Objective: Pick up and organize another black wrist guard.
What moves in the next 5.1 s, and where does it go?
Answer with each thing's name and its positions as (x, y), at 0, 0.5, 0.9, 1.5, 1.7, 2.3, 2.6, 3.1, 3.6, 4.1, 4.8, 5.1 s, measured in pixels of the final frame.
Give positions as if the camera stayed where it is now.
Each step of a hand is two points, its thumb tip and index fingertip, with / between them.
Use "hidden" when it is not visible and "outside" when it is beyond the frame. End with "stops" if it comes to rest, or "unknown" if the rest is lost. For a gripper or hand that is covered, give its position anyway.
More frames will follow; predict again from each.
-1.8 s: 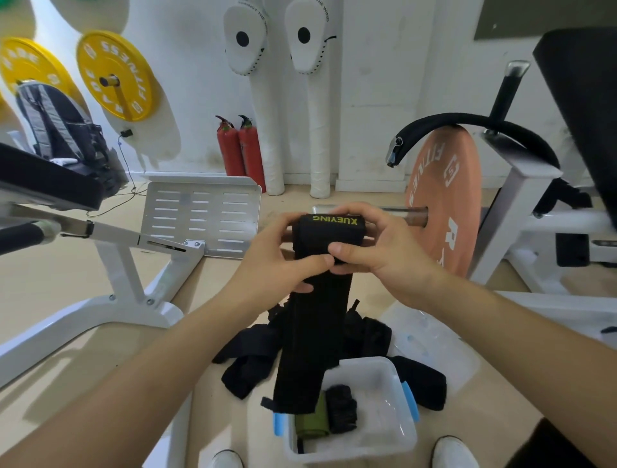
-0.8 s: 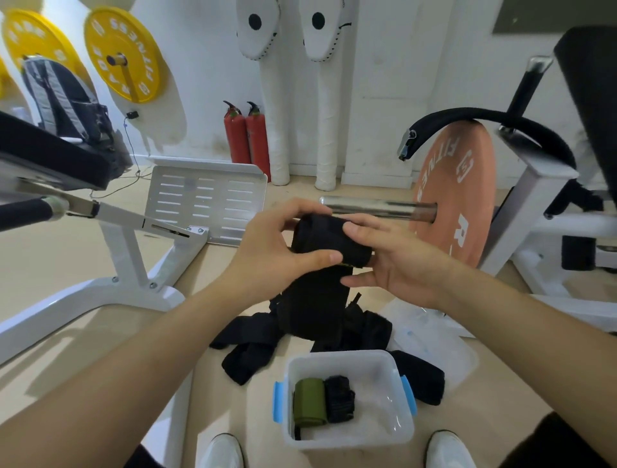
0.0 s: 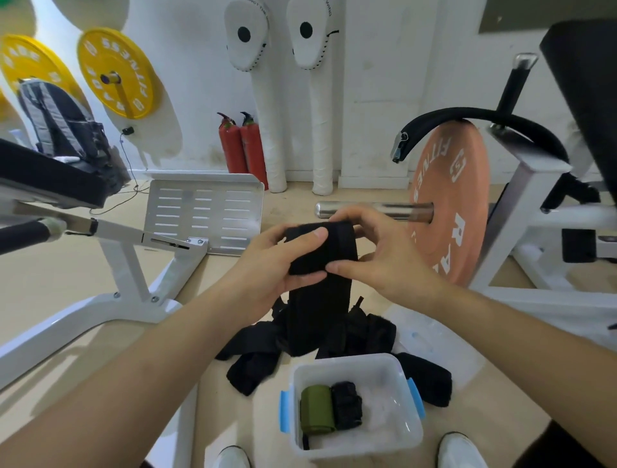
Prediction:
black wrist wrap with yellow lettering: (321, 270) (320, 271) (327, 255) (320, 250) (323, 245) (327, 260) (333, 261) (352, 308) (371, 371) (365, 399) (379, 401) (378, 401)
left hand: (323, 233)/(323, 231) (334, 263)/(319, 226) (325, 238)/(322, 232) (327, 251)/(310, 218) (333, 248)/(310, 219) (321, 230)/(330, 243) (336, 267)/(321, 222) (358, 337)/(337, 276) (360, 364)/(354, 364) (368, 391)/(350, 384) (377, 390)/(362, 380) (371, 385)/(359, 383)
right hand: (329, 266)/(332, 224) (340, 234)/(319, 245) (337, 253)/(335, 222) (340, 224)/(317, 238) (347, 211)/(318, 237) (343, 267)/(332, 228) (341, 258)/(333, 226) (353, 331)/(342, 305) (366, 364)/(369, 349) (372, 404)/(373, 377) (402, 408)/(405, 373) (402, 407)/(405, 373)

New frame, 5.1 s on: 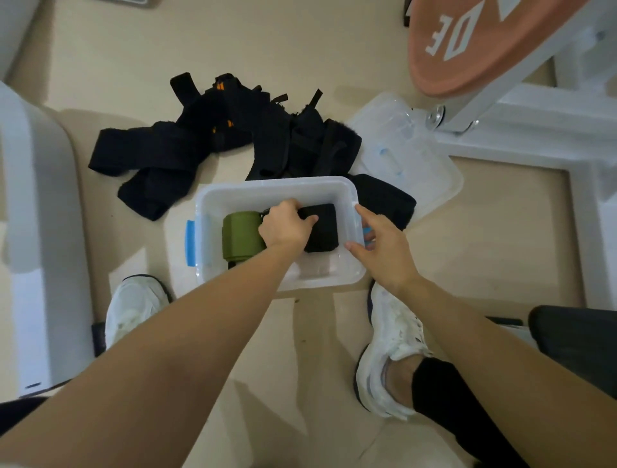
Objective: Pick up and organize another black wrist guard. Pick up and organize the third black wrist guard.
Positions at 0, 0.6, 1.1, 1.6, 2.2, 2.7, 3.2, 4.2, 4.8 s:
black wrist wrap with yellow lettering: (321, 228) (317, 246) stops
black wrist wrap with yellow lettering: (339, 148) (325, 133) (310, 117) outside outside outside outside (184, 136) (204, 141)
black wrist guard with white logo: (284, 145) (284, 145) (284, 145) (284, 145) (284, 145) (284, 145) (284, 145) (303, 155) (316, 148)
clear plastic box with blue latches: (278, 234) (282, 238) (274, 257) stops
left hand: (314, 213)/(300, 210) (283, 197)/(280, 171) (273, 200)/(282, 186) (251, 54)/(256, 42) outside outside (132, 75)/outside (182, 114)/(178, 121) (204, 131)/(204, 138)
right hand: (347, 241)/(360, 202) (331, 147)/(341, 125) (331, 116)/(332, 102) outside (153, 28)/(144, 14) (270, 195)/(273, 191) outside (340, 160)/(352, 130) (350, 90)/(345, 101)

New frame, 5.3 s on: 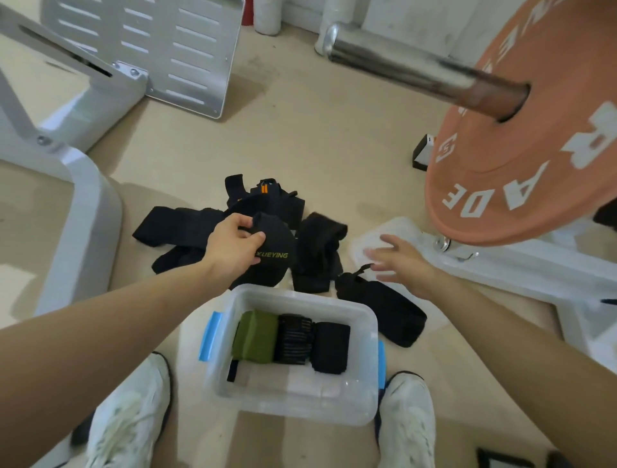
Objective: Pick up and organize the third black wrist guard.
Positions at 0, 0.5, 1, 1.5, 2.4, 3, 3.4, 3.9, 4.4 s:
black wrist wrap with yellow lettering: (270, 251) (273, 262) (290, 260) (294, 266) (254, 227) (234, 274) (235, 283) (285, 259) (277, 250)
black wrist wrap with yellow lettering: (386, 308) (381, 307) (366, 283) (351, 290) (447, 200) (424, 245) (428, 239) (387, 256) (530, 380)
left hand: (261, 232)/(255, 221) (263, 246)/(261, 237) (281, 244)/(278, 234) (284, 255)/(287, 250) (275, 133)/(264, 128) (342, 190)/(303, 144) (329, 205)/(317, 207) (391, 168)/(389, 177) (337, 126)/(359, 32)
right hand: (363, 253)/(376, 241) (395, 333)/(393, 296) (385, 307)/(384, 273) (368, 306)/(364, 278) (506, 184)/(520, 175) (510, 236)/(495, 227) (535, 227)/(525, 219) (415, 235)/(404, 231) unknown

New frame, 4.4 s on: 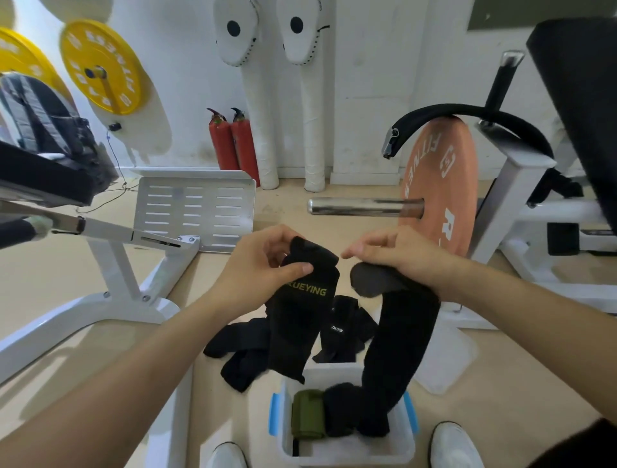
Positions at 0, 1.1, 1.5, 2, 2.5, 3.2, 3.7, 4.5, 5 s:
black wrist wrap with yellow lettering: (301, 304) (332, 341) (322, 306) (303, 269) (287, 250) (297, 253) (310, 261) (319, 279) (322, 275)
black wrist wrap with yellow lettering: (400, 333) (388, 349) (395, 334) (341, 309) (330, 314) (334, 325) (324, 333) (339, 348) (330, 343)
left hand: (309, 268)/(307, 250) (324, 256)/(323, 240) (305, 243)/(309, 255) (264, 206)/(283, 206) (233, 199)/(254, 196) (278, 209)/(290, 203) (304, 222)/(312, 215) (304, 229)/(312, 232) (312, 241)/(318, 226)
right hand: (351, 249)/(342, 258) (337, 276)/(339, 283) (350, 236)/(350, 269) (343, 243)/(327, 248) (306, 265)/(314, 275) (309, 275)/(309, 268) (329, 236)/(330, 219) (325, 251)/(322, 218) (330, 251)/(322, 227)

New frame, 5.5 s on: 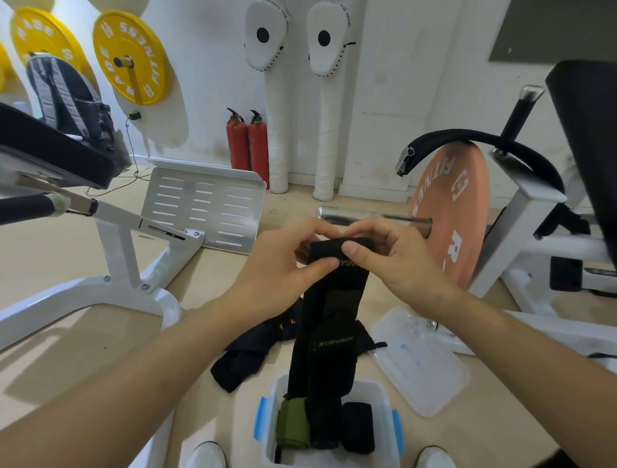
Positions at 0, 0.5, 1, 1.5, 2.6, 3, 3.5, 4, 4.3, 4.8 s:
black wrist wrap with yellow lettering: (335, 275) (339, 257) (337, 259) (336, 258) (345, 246) (338, 238) (339, 248) (340, 243) (336, 255) (340, 253)
black wrist wrap with yellow lettering: (330, 355) (332, 348) (329, 348) (333, 336) (338, 329) (330, 324) (345, 342) (326, 319) (328, 320) (341, 327)
left hand: (334, 260)/(341, 235) (334, 259)/(338, 224) (332, 270)/(344, 226) (334, 252)/(331, 237) (326, 244)/(320, 207) (330, 241)/(338, 221) (328, 262)/(340, 221) (334, 254)/(339, 224) (331, 255)/(343, 228) (342, 253)/(341, 222)
right hand: (343, 248)/(341, 235) (344, 259)/(346, 238) (343, 261)/(345, 238) (338, 266)/(339, 243) (359, 243)/(355, 221) (363, 228)/(345, 220) (349, 256)/(345, 231) (344, 247)/(340, 224) (341, 239)/(326, 244) (347, 254)/(338, 228)

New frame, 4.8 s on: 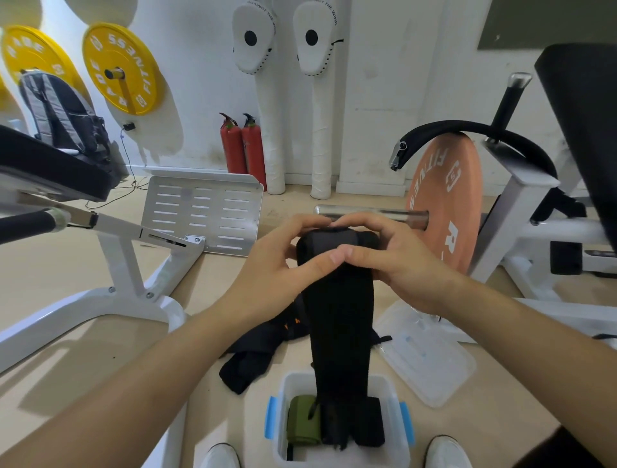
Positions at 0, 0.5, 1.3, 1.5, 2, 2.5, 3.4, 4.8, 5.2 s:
black wrist wrap with yellow lettering: (335, 251) (329, 248) (331, 245) (331, 241) (338, 246) (334, 239) (333, 234) (334, 234) (339, 239)
black wrist wrap with yellow lettering: (340, 323) (322, 307) (330, 295) (332, 297) (348, 307) (337, 292) (339, 274) (337, 250) (349, 283)
left hand: (337, 251)/(335, 221) (328, 262)/(326, 236) (325, 242)/(326, 222) (330, 247)/(327, 220) (338, 251)/(327, 225) (324, 247)/(319, 213) (331, 250)/(321, 232) (343, 245)/(298, 188) (339, 264)/(331, 215)
right hand: (342, 251)/(333, 227) (349, 241)/(335, 224) (343, 262)/(337, 226) (345, 230)/(337, 216) (348, 243)/(336, 224) (343, 243)/(345, 212) (353, 228)/(343, 209) (335, 246)/(353, 191) (356, 222)/(344, 197)

